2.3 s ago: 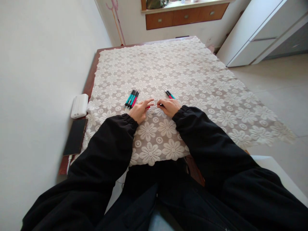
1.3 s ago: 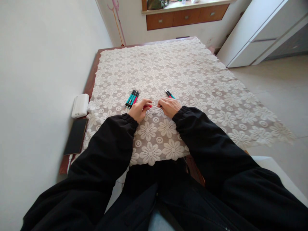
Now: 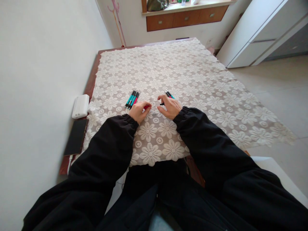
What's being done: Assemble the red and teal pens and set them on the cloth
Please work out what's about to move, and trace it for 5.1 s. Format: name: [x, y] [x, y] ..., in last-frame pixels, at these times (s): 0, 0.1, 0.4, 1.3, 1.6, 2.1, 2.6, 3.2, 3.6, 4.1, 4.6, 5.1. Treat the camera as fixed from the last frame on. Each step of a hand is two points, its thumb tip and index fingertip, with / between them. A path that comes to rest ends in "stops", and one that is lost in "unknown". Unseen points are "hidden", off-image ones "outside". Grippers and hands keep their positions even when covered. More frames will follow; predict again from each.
black pen grip section: [162, 104] [162, 104] [162, 104] [160, 105] [160, 106] [159, 105] stops
right hand: [157, 107]/[157, 101] [161, 105]/[159, 103] [161, 105]/[159, 105] [160, 107]/[158, 105] [160, 107]/[158, 106] [160, 107]/[157, 106] stops

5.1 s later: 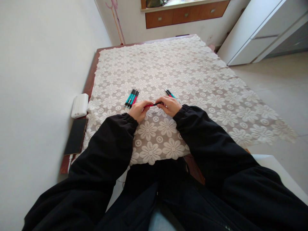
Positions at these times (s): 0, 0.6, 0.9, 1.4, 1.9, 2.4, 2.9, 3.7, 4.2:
red pen: [151, 105] [151, 106] [152, 106] [151, 106] [151, 106] [151, 104] [152, 105] [168, 97] [168, 96]
black pen grip section: [157, 104] [156, 105] [156, 105] [156, 106] [156, 106] [155, 105] [155, 105] [166, 93] [165, 92]
left hand: [149, 108]/[153, 105] [149, 108]/[154, 105] [149, 108]/[153, 105] [149, 108]/[153, 106] [149, 107]/[153, 106] [149, 107]/[153, 104] [151, 106]/[152, 105] [156, 116]/[155, 115] [155, 113]/[154, 114]
right hand: [157, 105]/[156, 105] [157, 104]/[158, 106] [157, 104]/[158, 108] [155, 106]/[158, 108] [154, 107]/[157, 108] [155, 105]/[157, 107] [156, 105]/[165, 111] [161, 98]/[163, 91] [167, 97]/[165, 95]

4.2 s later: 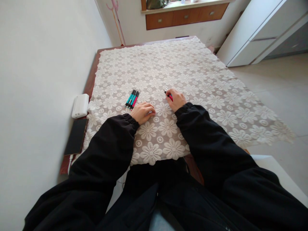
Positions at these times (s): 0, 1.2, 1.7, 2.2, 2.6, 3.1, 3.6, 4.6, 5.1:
red pen: hidden [171, 97] [160, 107] [157, 108] [158, 108] stops
black pen grip section: hidden [167, 94] [153, 110] [151, 110] [154, 108] stops
left hand: [155, 114]/[155, 114] [152, 110]/[153, 110] [148, 106]/[150, 107] [154, 112]/[154, 109] [152, 106]/[149, 113] [154, 110]/[154, 106] [155, 111]/[153, 107] [151, 106]/[149, 111] [151, 106]/[149, 112]
right hand: [167, 98]/[165, 96] [170, 97]/[173, 98] [160, 108]/[158, 109] [159, 107]/[156, 109] [157, 109]/[158, 110] stops

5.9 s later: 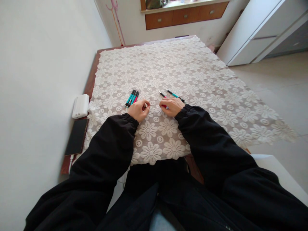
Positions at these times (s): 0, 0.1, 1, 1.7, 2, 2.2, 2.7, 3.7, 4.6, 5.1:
red pen: [164, 107] [164, 107] [161, 98] [160, 100] [159, 102] [160, 103] [160, 104] [160, 108] [160, 107] [158, 104]
left hand: [149, 106]/[149, 105] [149, 106]/[149, 105] [147, 105]/[151, 104] [149, 107]/[151, 104] [149, 107]/[150, 107] [150, 107]/[150, 107] [150, 108]/[151, 108] [155, 109]/[154, 109] [157, 111]/[155, 109] [153, 105]/[154, 104]
right hand: [162, 108]/[160, 108] [162, 108]/[160, 109] [163, 98]/[160, 99] [162, 101]/[159, 102] [163, 103]/[157, 102] [162, 104]/[158, 104] [162, 105]/[159, 106] [156, 111]/[155, 109] [157, 109]/[155, 108] [158, 105]/[155, 104]

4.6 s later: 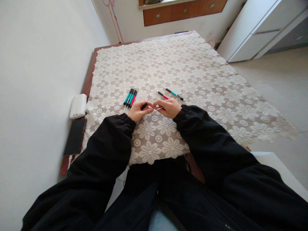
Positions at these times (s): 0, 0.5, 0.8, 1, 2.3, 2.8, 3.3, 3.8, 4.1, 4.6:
left hand: [154, 110]/[153, 108] [151, 105]/[152, 103] [151, 105]/[151, 103] [152, 105]/[151, 104] [150, 106]/[152, 105] [153, 109]/[152, 106] stops

